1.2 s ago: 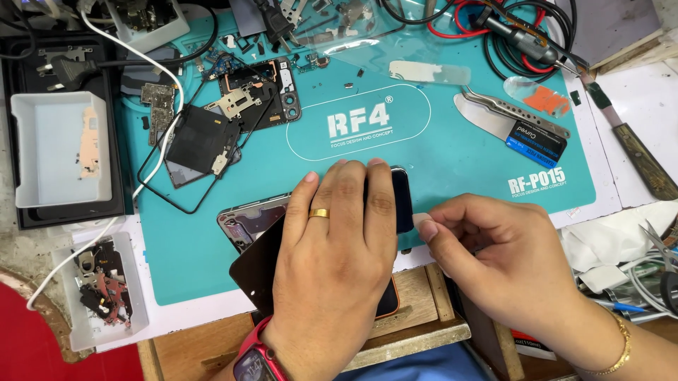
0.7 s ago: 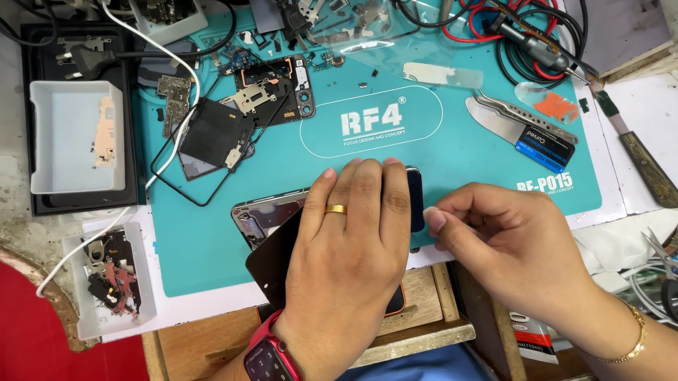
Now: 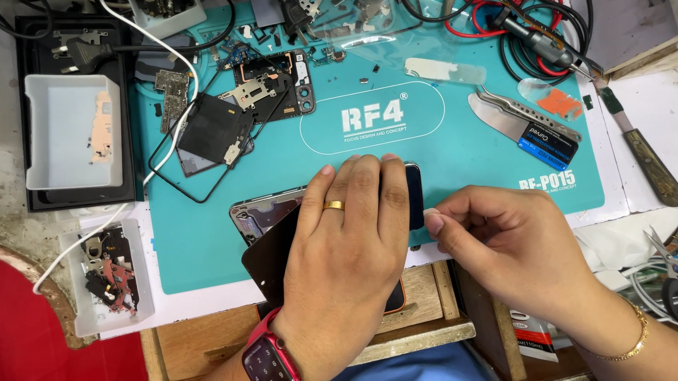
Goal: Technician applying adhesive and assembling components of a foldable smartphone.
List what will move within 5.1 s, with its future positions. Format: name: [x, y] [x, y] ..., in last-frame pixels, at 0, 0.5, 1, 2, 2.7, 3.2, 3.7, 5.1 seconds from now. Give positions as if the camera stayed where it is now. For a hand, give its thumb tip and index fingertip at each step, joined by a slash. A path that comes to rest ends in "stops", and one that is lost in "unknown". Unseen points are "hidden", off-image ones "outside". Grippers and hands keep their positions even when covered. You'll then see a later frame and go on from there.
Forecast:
flat pale pink pry tool: [432, 215] [433, 214] [454, 211] [459, 211] [461, 211] [467, 225] stops
translucent needle-tip squeeze bottle: hidden hidden hidden hidden hidden outside outside [530, 147]
left hand: [378, 194]/[390, 159] [381, 193]/[390, 161] [385, 191]/[388, 165] [390, 196]/[392, 166] [393, 195]/[395, 165] [392, 251]/[388, 168] [397, 264]/[395, 187] [401, 269]/[396, 190]
right hand: [431, 219]/[437, 239] [432, 217]/[429, 228] [430, 210]/[429, 215] [435, 205]/[439, 211] [433, 204]/[437, 207] unknown

